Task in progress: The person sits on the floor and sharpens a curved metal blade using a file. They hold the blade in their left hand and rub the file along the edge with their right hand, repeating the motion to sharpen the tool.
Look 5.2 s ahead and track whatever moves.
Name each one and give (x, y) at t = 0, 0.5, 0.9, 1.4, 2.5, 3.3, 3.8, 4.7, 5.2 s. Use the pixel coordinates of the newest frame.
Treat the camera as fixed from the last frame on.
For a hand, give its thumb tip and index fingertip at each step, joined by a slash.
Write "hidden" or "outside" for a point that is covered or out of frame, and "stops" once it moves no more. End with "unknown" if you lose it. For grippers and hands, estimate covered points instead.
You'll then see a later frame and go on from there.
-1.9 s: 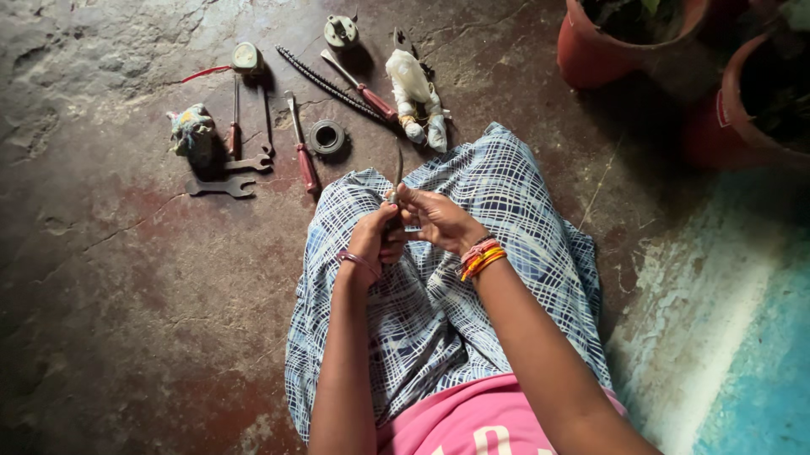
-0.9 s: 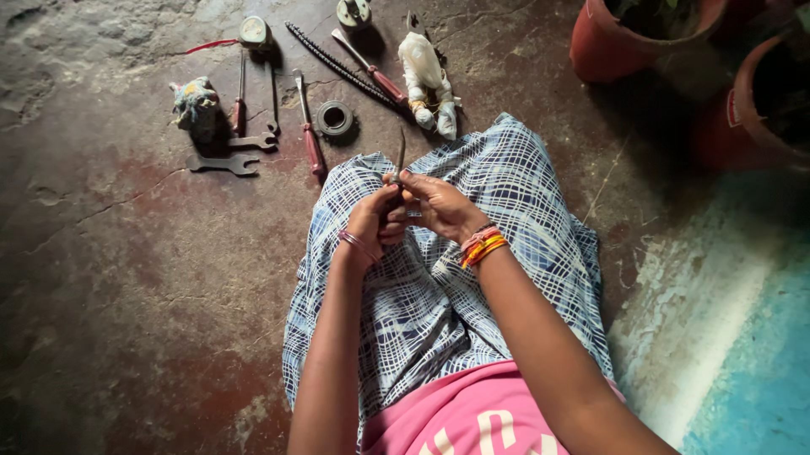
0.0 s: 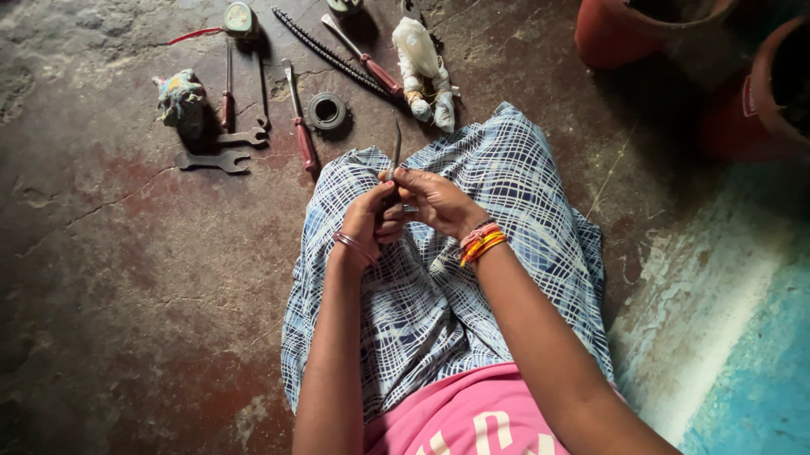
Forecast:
curved metal blade tool with dark handle: (392, 176) (391, 177) (391, 177) (394, 181) (378, 170) (362, 172) (317, 165) (393, 184) (391, 177)
left hand: (388, 181)/(399, 198) (387, 182)/(400, 198) (389, 184)/(399, 201) (392, 186)/(402, 202) (378, 174)/(388, 183) (359, 176)/(374, 183) (314, 175)/(334, 180) (390, 191)/(399, 207) (389, 184)/(400, 199)
right hand: (402, 172)/(383, 180) (403, 175)/(384, 178) (402, 175)/(384, 182) (403, 175)/(384, 185) (336, 376)/(307, 334) (433, 169)/(415, 172) (391, 219)/(385, 219) (401, 178)/(394, 189) (394, 170)/(389, 180)

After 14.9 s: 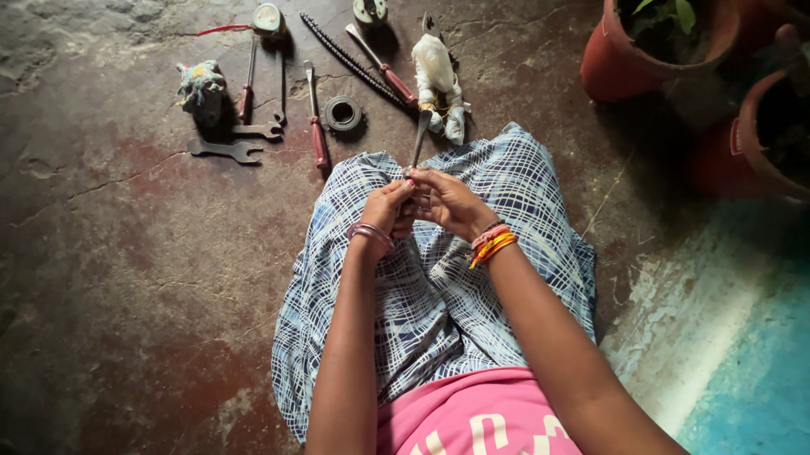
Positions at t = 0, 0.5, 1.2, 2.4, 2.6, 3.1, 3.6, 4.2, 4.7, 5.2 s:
curved metal blade tool with dark handle: (411, 172) (414, 173) (417, 172) (402, 170) (403, 170) (409, 170) (427, 177) stops
left hand: (409, 183)/(411, 193) (413, 182)/(417, 192) (415, 180)/(415, 192) (402, 178)/(408, 190) (404, 178)/(408, 191) (408, 178)/(414, 190) (425, 186)/(430, 196) (426, 190)/(432, 201) stops
right hand: (418, 171)/(408, 174) (426, 173)/(406, 170) (432, 167)/(411, 173) (444, 187)/(430, 183) (443, 185)/(430, 183) (438, 190)/(428, 170) (437, 180)/(424, 170) (442, 183)/(433, 169) (445, 181)/(434, 164) (442, 178)/(432, 160)

